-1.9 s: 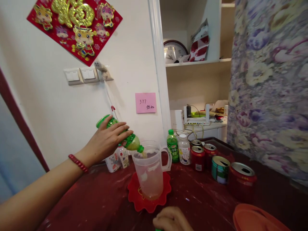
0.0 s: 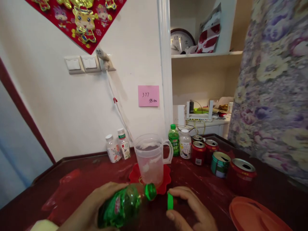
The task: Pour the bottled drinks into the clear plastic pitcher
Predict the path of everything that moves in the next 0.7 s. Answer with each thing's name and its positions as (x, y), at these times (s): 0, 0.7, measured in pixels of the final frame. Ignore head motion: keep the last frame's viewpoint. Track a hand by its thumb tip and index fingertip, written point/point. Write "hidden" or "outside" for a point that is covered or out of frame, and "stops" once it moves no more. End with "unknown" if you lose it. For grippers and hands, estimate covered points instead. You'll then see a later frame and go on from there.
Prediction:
green tea bottle: (123, 205) (133, 218)
green bottle cap: (170, 202) (164, 216)
left hand: (117, 230)/(128, 184) outside/(138, 196)
right hand: (168, 211)/(168, 195) (162, 226)/(166, 214)

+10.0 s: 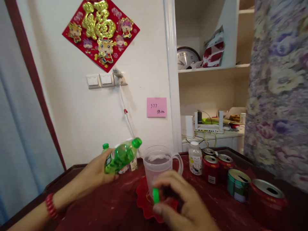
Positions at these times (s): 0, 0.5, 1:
green tea bottle: (120, 157) (126, 205) (125, 214)
green bottle cap: (156, 196) (152, 199) (150, 206)
left hand: (116, 173)/(121, 153) (118, 216)/(127, 200) outside/(126, 207)
right hand: (156, 209)/(150, 192) (160, 204)/(150, 195) (159, 211)/(146, 206)

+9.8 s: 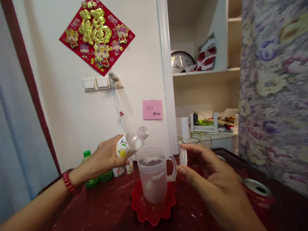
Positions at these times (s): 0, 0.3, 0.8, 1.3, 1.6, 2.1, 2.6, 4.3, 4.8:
clear bottle with white and yellow label: (129, 144) (133, 185) (128, 203) (126, 208) (122, 216) (107, 186) (117, 171) (120, 165) (120, 165)
white bottle cap: (183, 158) (160, 174) (150, 197) (148, 197) (147, 204) (119, 165) (119, 153) stops
left hand: (130, 160)/(130, 145) (128, 210)/(137, 185) (115, 222)/(128, 206) (114, 226)/(125, 212) (120, 228)/(120, 219) (108, 204)/(110, 180) (122, 178)/(116, 167) (125, 182)/(121, 173) (136, 195)/(135, 185)
right hand: (180, 165)/(181, 148) (161, 182)/(158, 167) (148, 209)/(147, 193) (146, 206)/(146, 188) (145, 212)/(146, 205) (148, 194)/(150, 187) (160, 178)/(158, 175) (207, 173)/(201, 156) (207, 174)/(201, 157)

